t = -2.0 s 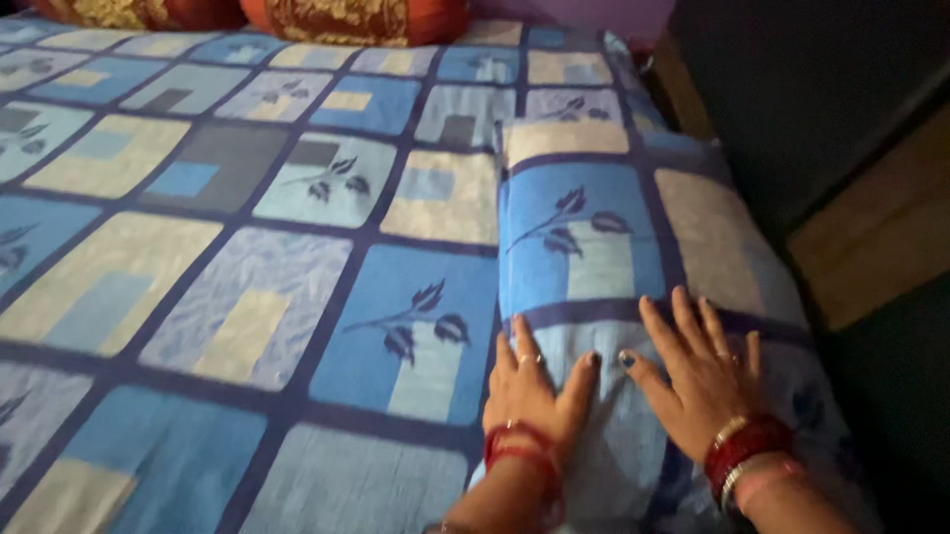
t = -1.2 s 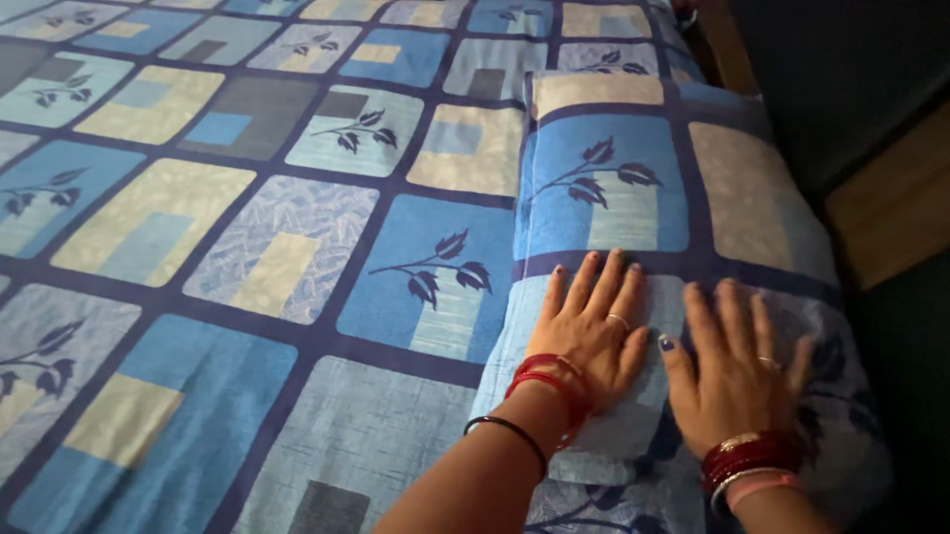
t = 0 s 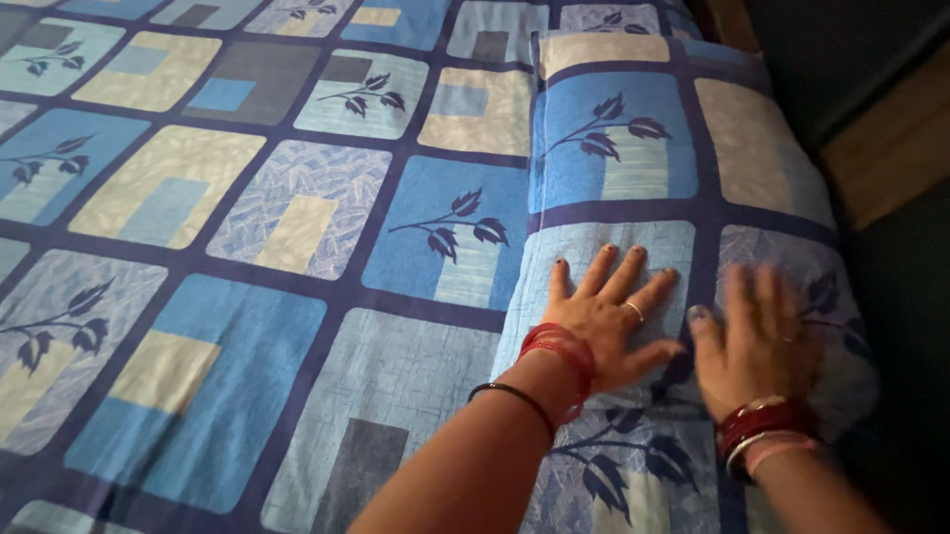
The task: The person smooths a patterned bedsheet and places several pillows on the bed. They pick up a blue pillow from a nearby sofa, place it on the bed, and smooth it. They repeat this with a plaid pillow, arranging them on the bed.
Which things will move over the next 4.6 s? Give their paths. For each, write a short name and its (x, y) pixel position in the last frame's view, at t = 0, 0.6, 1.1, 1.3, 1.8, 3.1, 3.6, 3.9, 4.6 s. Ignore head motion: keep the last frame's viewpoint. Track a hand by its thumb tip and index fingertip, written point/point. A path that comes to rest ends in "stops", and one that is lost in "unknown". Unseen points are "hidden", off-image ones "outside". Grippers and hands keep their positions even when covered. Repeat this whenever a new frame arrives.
left hand: (678, 350)/(672, 266) (660, 305)/(604, 245) (630, 325)/(583, 262) (626, 334)/(576, 269) (616, 346)/(565, 272) (505, 356)/(489, 303) (503, 351)/(483, 297) (501, 345)/(480, 295) (488, 347)/(468, 295)
right hand: (695, 315)/(736, 263) (679, 292)/(731, 238) (711, 304)/(804, 295) (708, 314)/(786, 292) (710, 321)/(766, 282) (522, 365)/(525, 320) (518, 361)/(517, 320) (518, 358)/(513, 315) (505, 357)/(501, 314)

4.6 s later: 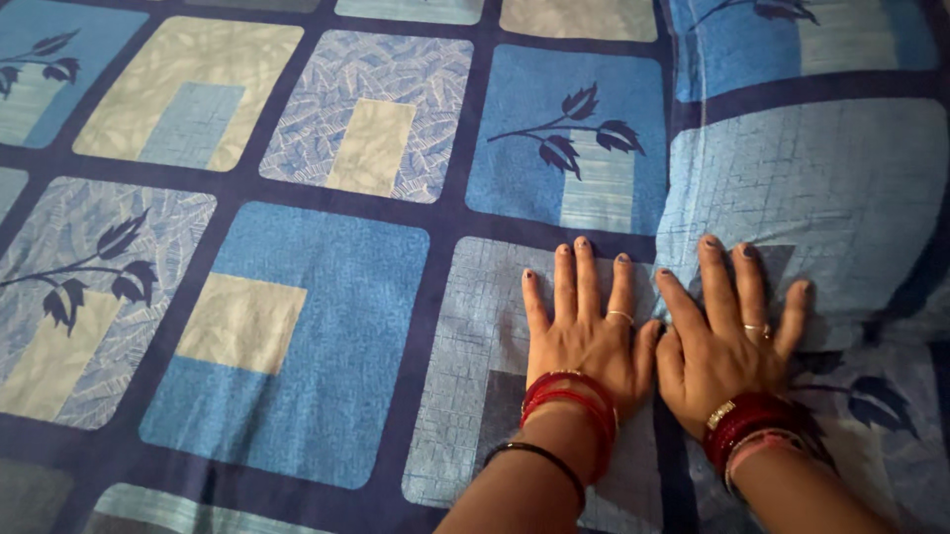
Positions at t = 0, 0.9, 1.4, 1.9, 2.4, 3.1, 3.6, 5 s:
left hand: (653, 324)/(618, 253) (651, 315)/(623, 243) (860, 239)/(832, 147) (913, 153)/(858, 73) (893, 144)/(830, 81) (871, 299)/(821, 204) (839, 421)/(810, 285) unknown
right hand: (671, 335)/(663, 278) (668, 321)/(670, 265) (892, 215)/(941, 124) (887, 133)/(889, 53) (885, 105)/(888, 31) (838, 265)/(817, 179) (891, 397)/(897, 245) unknown

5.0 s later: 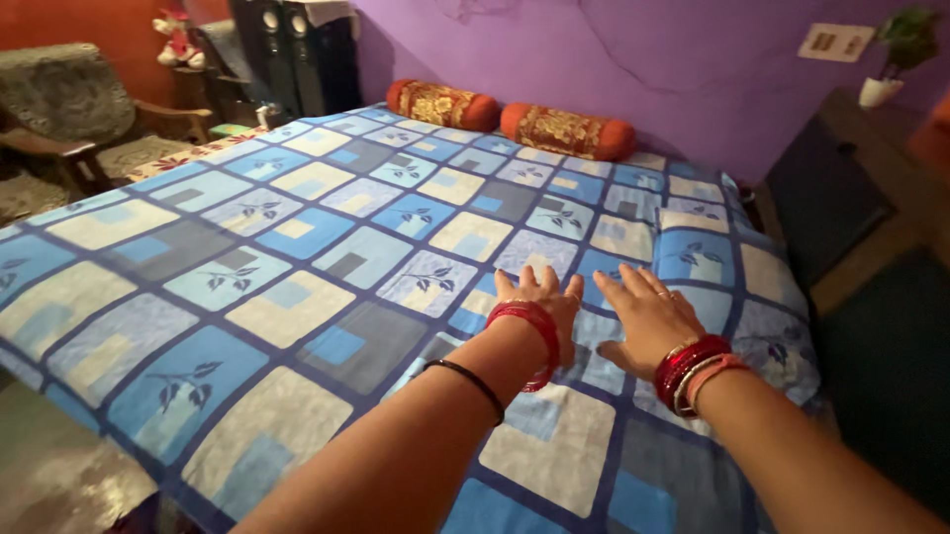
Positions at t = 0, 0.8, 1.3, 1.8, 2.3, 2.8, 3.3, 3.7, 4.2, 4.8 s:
left hand: (557, 359)/(575, 277) (439, 374)/(470, 283) (366, 367)/(399, 298) (374, 340)/(395, 266) (309, 364)/(351, 262) (260, 341)/(289, 264) (153, 363)/(179, 270) (113, 338)/(150, 265) (130, 303)/(159, 255) (27, 282)/(75, 225)
right hand: (603, 351)/(599, 273) (502, 364)/(495, 295) (442, 356)/(429, 291) (433, 321)/(427, 273) (403, 309)/(396, 263) (345, 308)/(338, 260) (244, 329)/(237, 272) (185, 314)/(194, 261) (194, 289)/(202, 247) (110, 273)/(131, 232)

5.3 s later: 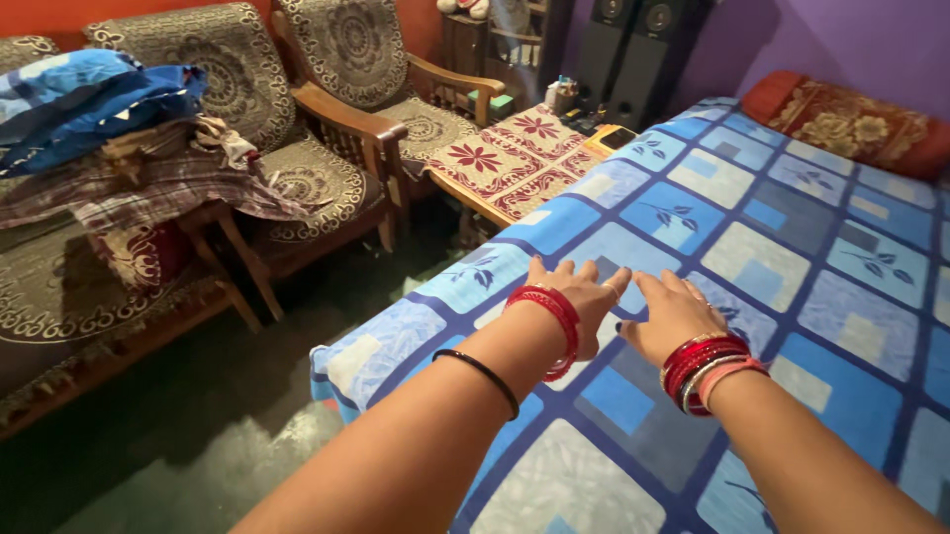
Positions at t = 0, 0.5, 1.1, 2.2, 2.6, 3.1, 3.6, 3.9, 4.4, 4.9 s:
left hand: (579, 341)/(626, 266) (544, 288)/(579, 225) (513, 269)/(549, 214) (238, 214)/(251, 179) (188, 175)/(178, 116) (101, 155)/(82, 92) outside outside outside outside
right hand: (623, 328)/(638, 270) (590, 261)/(609, 222) (561, 243)/(585, 203) (287, 177)/(284, 138) (232, 158)/(225, 118) (142, 126)/(129, 91) (13, 61)/(19, 35) outside/(5, 25) (22, 19)/(37, 14) outside/(14, 10)

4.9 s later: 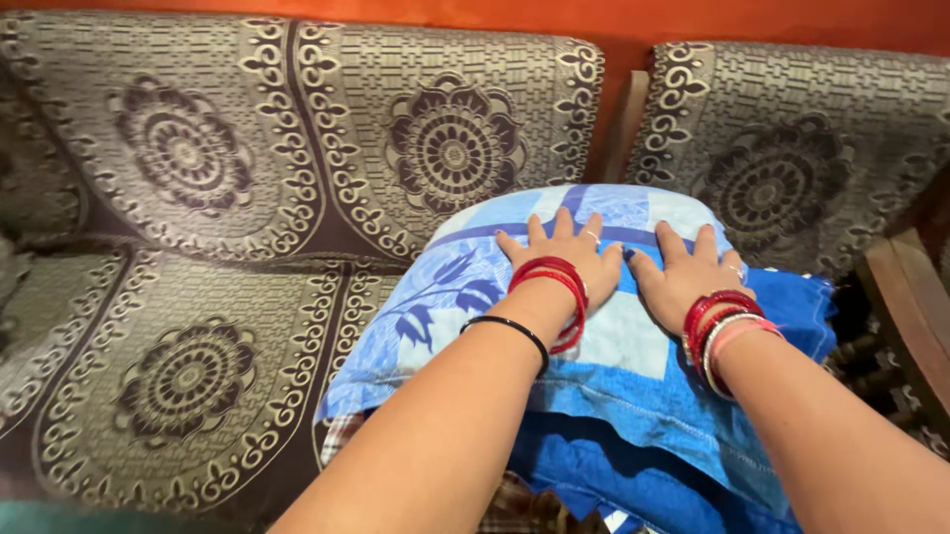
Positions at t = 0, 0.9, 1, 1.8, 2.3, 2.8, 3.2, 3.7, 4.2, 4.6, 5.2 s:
blue checked leaf-print pillow: (561, 319) (561, 319) (561, 319) (622, 381) (636, 394) (778, 451) outside hidden hidden hidden hidden
left hand: (616, 249)/(593, 215) (607, 240)/(557, 227) (603, 241)/(551, 230) (560, 245)/(504, 252) (575, 249)/(520, 239) (708, 239)/(619, 196) outside/(931, 370) unknown
right hand: (633, 258)/(663, 222) (652, 256)/(721, 242) (653, 256)/(723, 244) (647, 259)/(734, 245) (687, 290)/(799, 265) (931, 317)/outside unknown

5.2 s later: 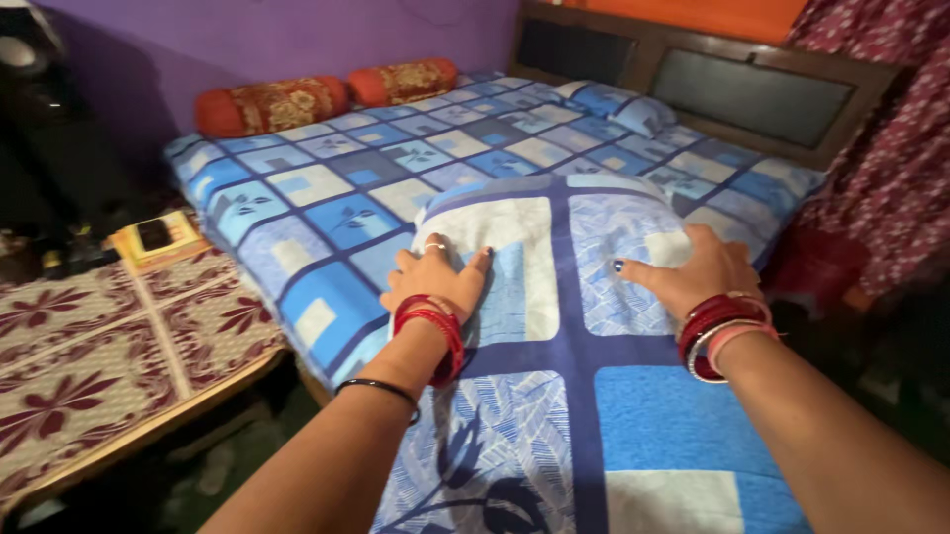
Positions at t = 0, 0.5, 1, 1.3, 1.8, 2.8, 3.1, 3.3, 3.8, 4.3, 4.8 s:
blue checked leaf-print pillow: (582, 378) (706, 314) (732, 253) (727, 221) (730, 188) (736, 150) (722, 148) (715, 147) (712, 153) (695, 168) (681, 180)
left hand: (492, 254)/(442, 242) (623, 206)/(566, 200) (665, 164)/(615, 162) (668, 141)/(625, 142) (690, 114)/(651, 116) (689, 103)/(657, 108) (676, 109)/(646, 112) (671, 114)/(641, 118) (673, 123)/(637, 127) (667, 135)/(626, 133) (661, 160)/(626, 152)
right hand: (622, 270)/(694, 230) (741, 211)/(796, 175) (762, 172)/(809, 141) (757, 150)/(798, 124) (764, 125)/(802, 105) (752, 104)/(773, 81) (735, 105)/(751, 85) (725, 105)/(738, 85) (712, 116)/(715, 97) (701, 133)/(702, 109) (660, 156)/(653, 143)

